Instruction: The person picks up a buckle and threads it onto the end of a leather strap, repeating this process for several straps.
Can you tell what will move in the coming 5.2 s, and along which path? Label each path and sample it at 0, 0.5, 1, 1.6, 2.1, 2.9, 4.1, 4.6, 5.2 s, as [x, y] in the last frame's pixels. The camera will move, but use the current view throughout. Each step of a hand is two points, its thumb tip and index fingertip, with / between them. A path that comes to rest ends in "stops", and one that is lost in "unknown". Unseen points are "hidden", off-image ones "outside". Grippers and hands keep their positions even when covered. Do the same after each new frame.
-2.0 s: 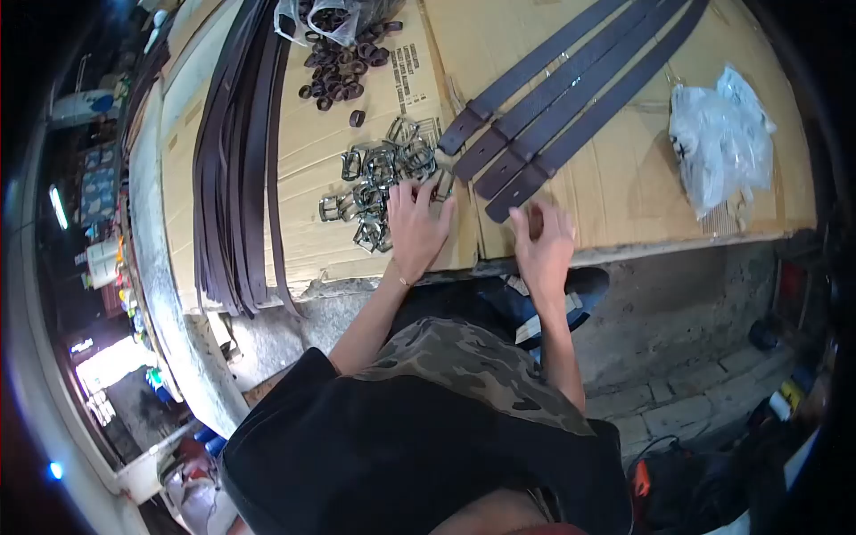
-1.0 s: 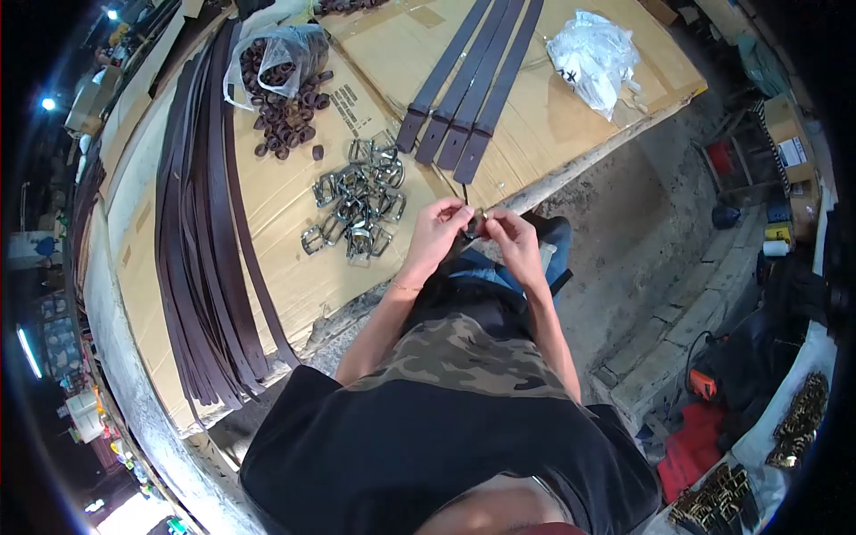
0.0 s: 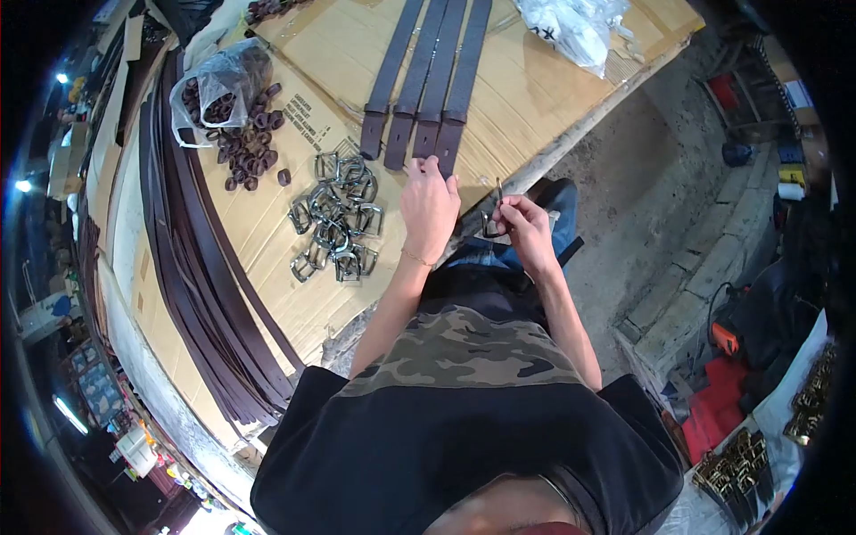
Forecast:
metal belt buckle: [494, 222] [497, 224] [510, 228] [495, 215] [505, 209] [493, 201] [493, 178] [494, 184] [494, 174]
dark brown leather strap: [464, 83] [464, 83] [494, 73] [512, 97] [508, 96] [507, 98] [505, 85] [506, 85] [502, 76]
left hand: [451, 177]/[434, 164] [467, 177]/[452, 167] [482, 163]/[463, 164] [497, 176]/[498, 188] [498, 181]/[501, 179] [491, 186]/[491, 177] [493, 181]/[496, 174] [499, 184]/[494, 161] [495, 184]/[494, 173]
right hand: [502, 205]/[498, 204] [508, 208]/[505, 211] [520, 208]/[516, 211] [506, 189]/[498, 188] [524, 176]/[519, 173] [499, 189]/[502, 167] [502, 169]/[504, 162] [511, 159]/[516, 152] [504, 142]/[498, 144]

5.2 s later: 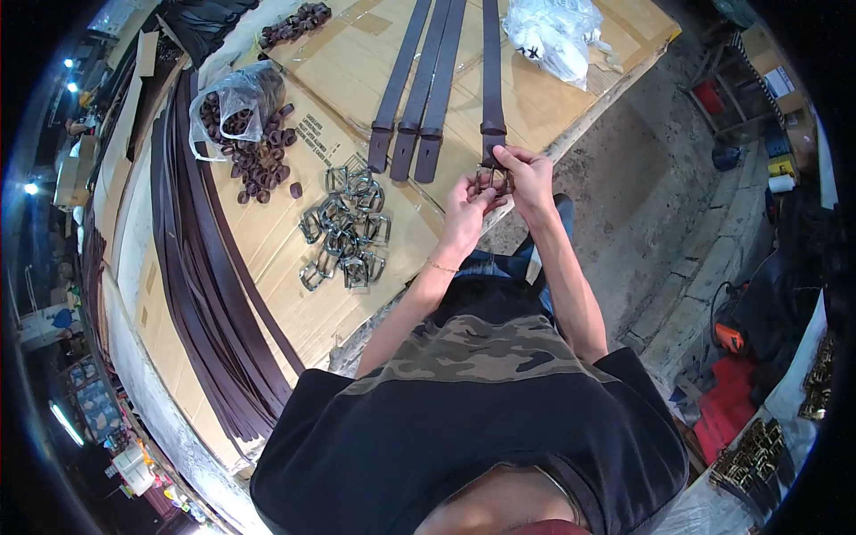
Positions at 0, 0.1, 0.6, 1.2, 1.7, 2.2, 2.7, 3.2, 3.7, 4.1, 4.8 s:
left hand: [493, 188]/[491, 178] [488, 185]/[486, 177] [484, 167]/[490, 167] [480, 166]/[487, 164] [480, 158]/[489, 168] [477, 161]/[485, 166] [474, 154]/[488, 167] [488, 162]/[492, 170] [475, 160]/[490, 170] [464, 160]/[480, 172] [483, 172]/[490, 169]
right hand: [498, 150]/[493, 152] [496, 150]/[492, 151] [487, 156]/[486, 162] [480, 147]/[479, 152] [481, 148]/[485, 157] [481, 148]/[489, 140] [490, 154]/[484, 164] [492, 154]/[495, 161] [493, 158]/[488, 165] [483, 149]/[478, 160] [494, 147]/[484, 152]

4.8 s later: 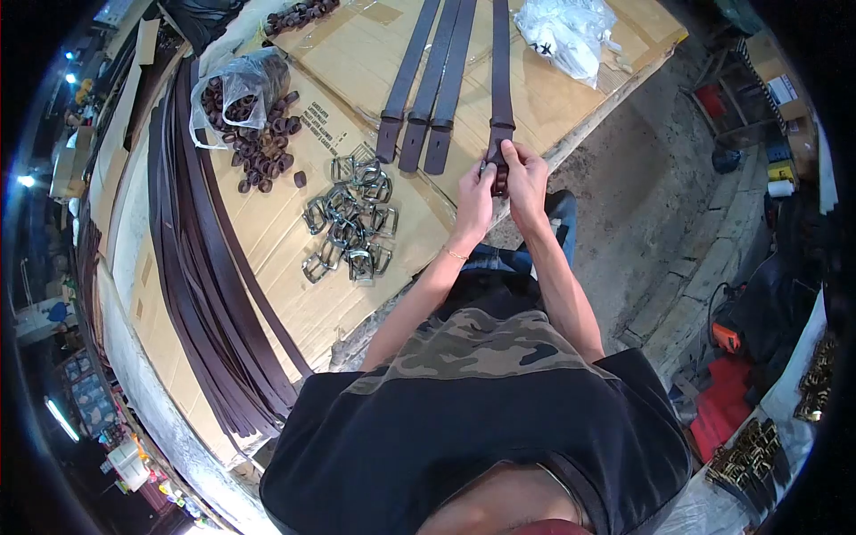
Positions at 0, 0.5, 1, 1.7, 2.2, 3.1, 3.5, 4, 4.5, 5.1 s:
metal belt buckle: [498, 182] [496, 179] [496, 180] [490, 185] [489, 193] [487, 192] [484, 190] [473, 190] [465, 191] [464, 190]
dark brown leather strap: [502, 83] [499, 81] [498, 82] [492, 84] [493, 90] [492, 91] [491, 92] [486, 93] [481, 87] [480, 81]
left hand: [495, 165]/[502, 163] [483, 157]/[493, 165] [494, 164]/[502, 167] [486, 156]/[497, 166] [485, 166]/[496, 173] [487, 171]/[486, 160] [488, 181]/[491, 170] [472, 174]/[474, 172] [455, 191]/[438, 176] [381, 219]/[377, 217]
right hand: [508, 141]/[497, 145] [495, 147]/[489, 148] [495, 138]/[491, 144] [501, 139]/[490, 149] [495, 145]/[487, 159] [494, 133]/[487, 138] [495, 118]/[492, 113] [484, 128]/[481, 129] [469, 155]/[484, 141] [404, 220]/[400, 200]

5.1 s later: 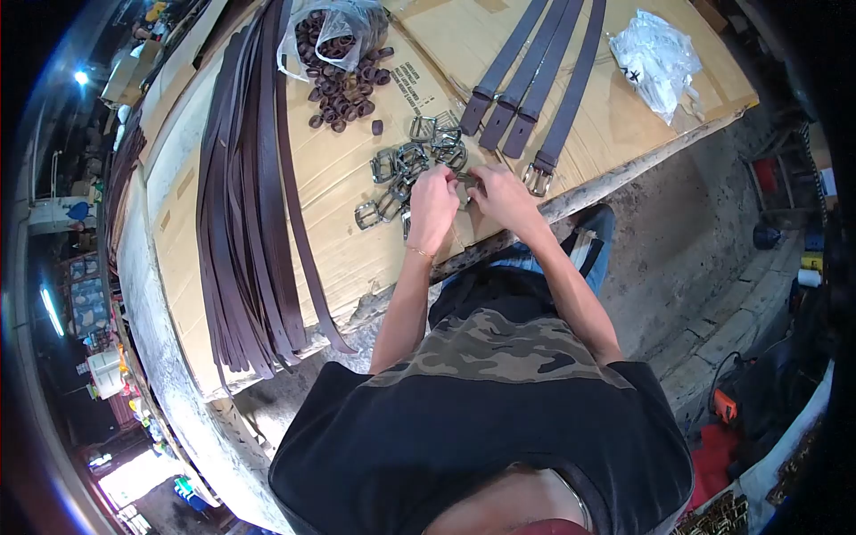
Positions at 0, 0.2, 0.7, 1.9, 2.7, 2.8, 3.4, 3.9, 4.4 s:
metal belt buckle: [463, 190] [463, 185] [479, 170] [485, 184] [507, 175] [511, 170] [519, 162] stops
left hand: [453, 183]/[449, 180] [456, 183]/[454, 168] [474, 145]/[470, 141] [494, 152]/[495, 162] [515, 150]/[519, 157] [519, 146]/[524, 153] [527, 145]/[526, 137] [526, 143]/[521, 129] [527, 144]/[519, 151]
right hand: [475, 189]/[475, 171] [471, 187]/[467, 169] [494, 164]/[488, 158] [524, 118]/[547, 109] [531, 107]/[530, 105] [532, 112]/[532, 109] [528, 122]/[527, 117] stops

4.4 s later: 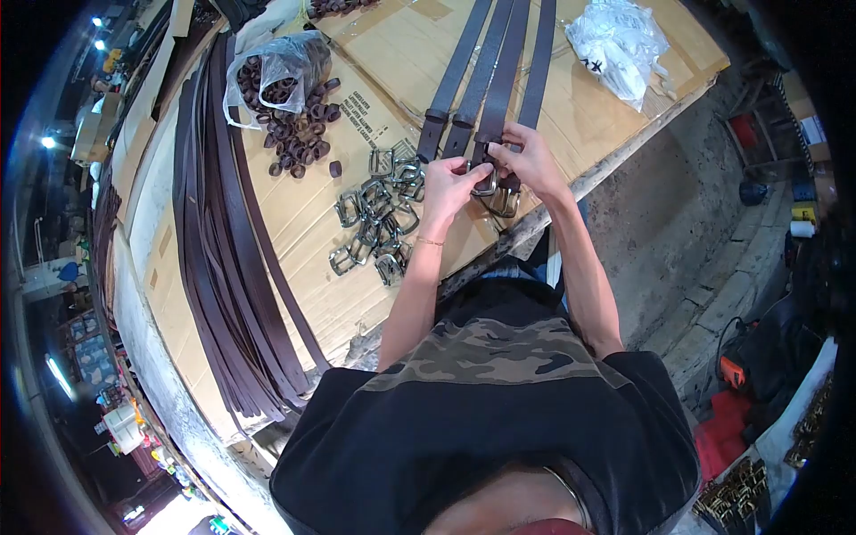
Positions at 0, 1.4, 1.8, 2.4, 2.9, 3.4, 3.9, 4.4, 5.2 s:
dark brown leather strap: [499, 92] [510, 84] [504, 82] [515, 79] [516, 81] [521, 80] [507, 80] [501, 78] [501, 83]
left hand: [488, 168]/[480, 175] [481, 173]/[470, 162] [473, 168]/[463, 156] [480, 175]/[474, 161] [483, 171]/[478, 154] [499, 151]/[499, 150] [495, 161]/[501, 156] [487, 150]/[496, 157] [483, 155]/[486, 164]
right hand: [491, 148]/[485, 134] [492, 144]/[485, 137] [488, 139]/[481, 146] [505, 119]/[495, 139] [505, 131]/[498, 140] [505, 137]/[501, 144] [500, 129]/[493, 144] [498, 130]/[495, 130] [495, 150]/[490, 156]

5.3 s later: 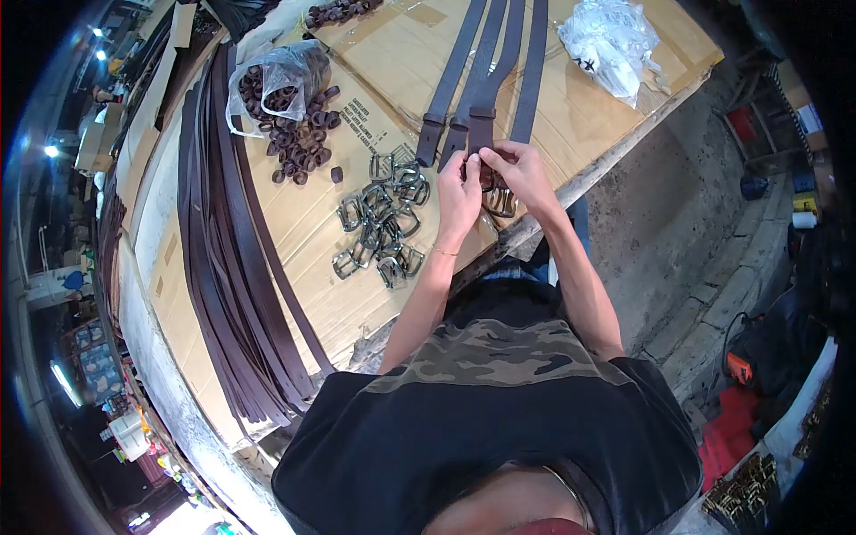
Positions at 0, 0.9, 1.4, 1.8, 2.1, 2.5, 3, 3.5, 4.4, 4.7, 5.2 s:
metal belt buckle: [486, 177] [493, 176] [488, 180] [492, 177] [493, 183] [495, 181] [492, 179] [495, 182] [493, 191] stops
dark brown leather strap: [488, 84] [499, 83] [501, 84] [506, 81] [500, 85] [503, 84] [496, 84] [507, 83] stops
left hand: [475, 156]/[480, 165] [476, 157]/[483, 163] [485, 164]/[487, 158] [494, 161]/[496, 162] [493, 165]/[494, 165] [490, 163]/[497, 167] [480, 154]/[491, 168] [496, 164]/[498, 169] [495, 162]/[507, 173] [494, 166]/[506, 181] [492, 168]/[501, 179]
right hand: [486, 149]/[482, 157] [494, 152]/[490, 152] [488, 141]/[482, 144] [489, 137]/[486, 148] [492, 142]/[492, 154] [495, 138]/[491, 147] [491, 151]/[498, 165] [497, 139]/[498, 152] [510, 119]/[497, 133] [503, 138]/[492, 149] [493, 148]/[489, 155]

